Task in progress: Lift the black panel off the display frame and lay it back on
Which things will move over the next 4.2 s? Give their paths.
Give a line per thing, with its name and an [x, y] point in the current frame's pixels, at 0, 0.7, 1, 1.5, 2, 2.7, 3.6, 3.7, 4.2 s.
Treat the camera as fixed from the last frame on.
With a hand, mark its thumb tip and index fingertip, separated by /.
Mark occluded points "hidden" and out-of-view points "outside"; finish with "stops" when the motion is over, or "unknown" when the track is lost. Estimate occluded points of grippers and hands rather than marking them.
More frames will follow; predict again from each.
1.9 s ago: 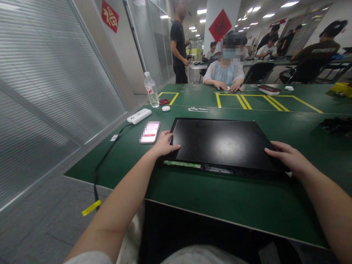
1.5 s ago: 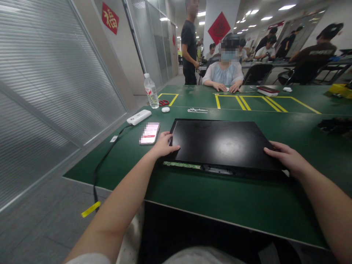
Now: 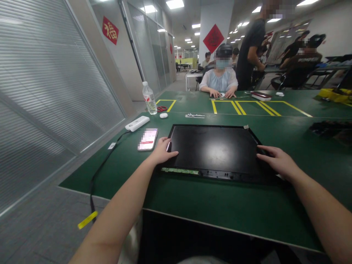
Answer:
black flat panel: [216, 149] [215, 149] [213, 148] [213, 145] [214, 145] [214, 143] [215, 142] [215, 141] [218, 134]
left hand: [177, 153]/[172, 141] [167, 147]/[168, 146] [166, 146]/[169, 145] [168, 140]/[168, 135] [171, 139]/[170, 135] [174, 138]/[172, 135] [174, 139]/[175, 131] [174, 140]/[175, 130] [172, 138]/[172, 126]
right hand: [256, 154]/[256, 148] [264, 156]/[261, 151] [262, 156]/[260, 152] [263, 156]/[261, 153] [264, 156]/[261, 152] [263, 156]/[261, 153] [263, 156]/[261, 153] [262, 154]/[262, 150] [271, 146]/[269, 146]

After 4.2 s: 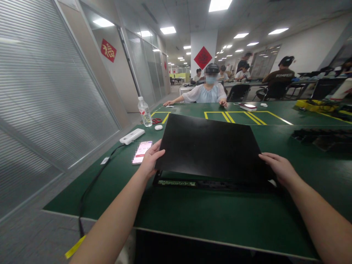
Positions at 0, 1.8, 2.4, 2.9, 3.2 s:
black flat panel: [211, 144] hidden [295, 146] [291, 146] [288, 145]
left hand: [167, 151]/[167, 138] [169, 161]/[170, 156] stops

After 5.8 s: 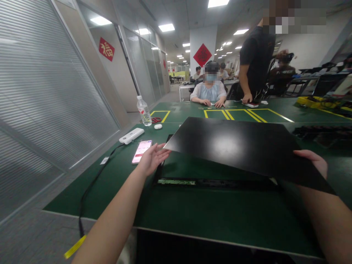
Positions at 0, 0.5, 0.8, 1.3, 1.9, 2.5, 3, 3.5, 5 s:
black flat panel: [249, 147] [215, 154] [202, 150] [204, 150] [207, 151] [207, 153] stops
left hand: [160, 145]/[167, 145] [160, 149]/[165, 141] [155, 146]/[157, 141] [159, 148]/[161, 142] [165, 149]/[166, 142] [168, 151]/[169, 146] [166, 149]/[167, 146] [166, 150]/[166, 146] [166, 153]/[168, 147]

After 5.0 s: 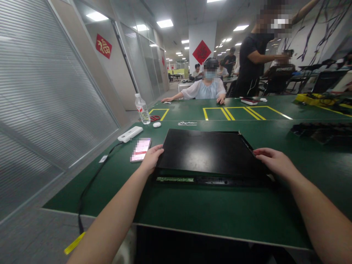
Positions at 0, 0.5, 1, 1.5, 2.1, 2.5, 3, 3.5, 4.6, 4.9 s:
left hand: [164, 151]/[167, 145] [165, 152]/[167, 144] [165, 152]/[167, 144] [166, 151]/[167, 145] [165, 151]/[165, 147] [170, 155]/[167, 150] [170, 157]/[166, 152] stops

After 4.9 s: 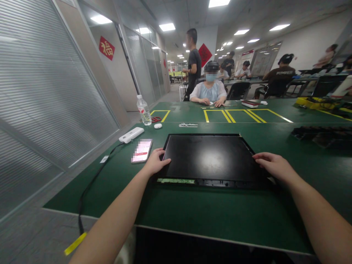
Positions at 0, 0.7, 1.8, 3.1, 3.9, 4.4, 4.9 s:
left hand: [170, 160]/[167, 154] [170, 160]/[167, 154] [170, 161]/[166, 154] [163, 156]/[163, 153] [162, 154]/[166, 151] [163, 152]/[163, 147] [164, 151]/[161, 145]
right hand: [256, 160]/[253, 159] [256, 160]/[253, 159] [255, 160]/[253, 159] [263, 157]/[262, 157] [256, 161]/[257, 159] stops

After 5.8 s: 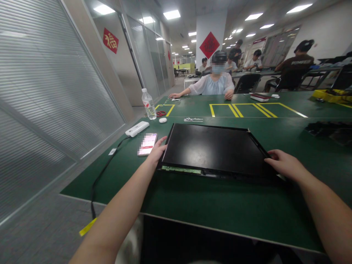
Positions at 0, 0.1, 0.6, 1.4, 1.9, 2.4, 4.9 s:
black flat panel: [216, 149] [216, 149] [217, 150] [216, 150] [216, 146] [218, 142] [299, 140]
left hand: [171, 144]/[166, 137] [171, 144]/[167, 138] [173, 146]/[174, 145] [175, 147]/[173, 146] [174, 144]/[172, 141] [172, 143]/[170, 139] [180, 154]/[181, 148]

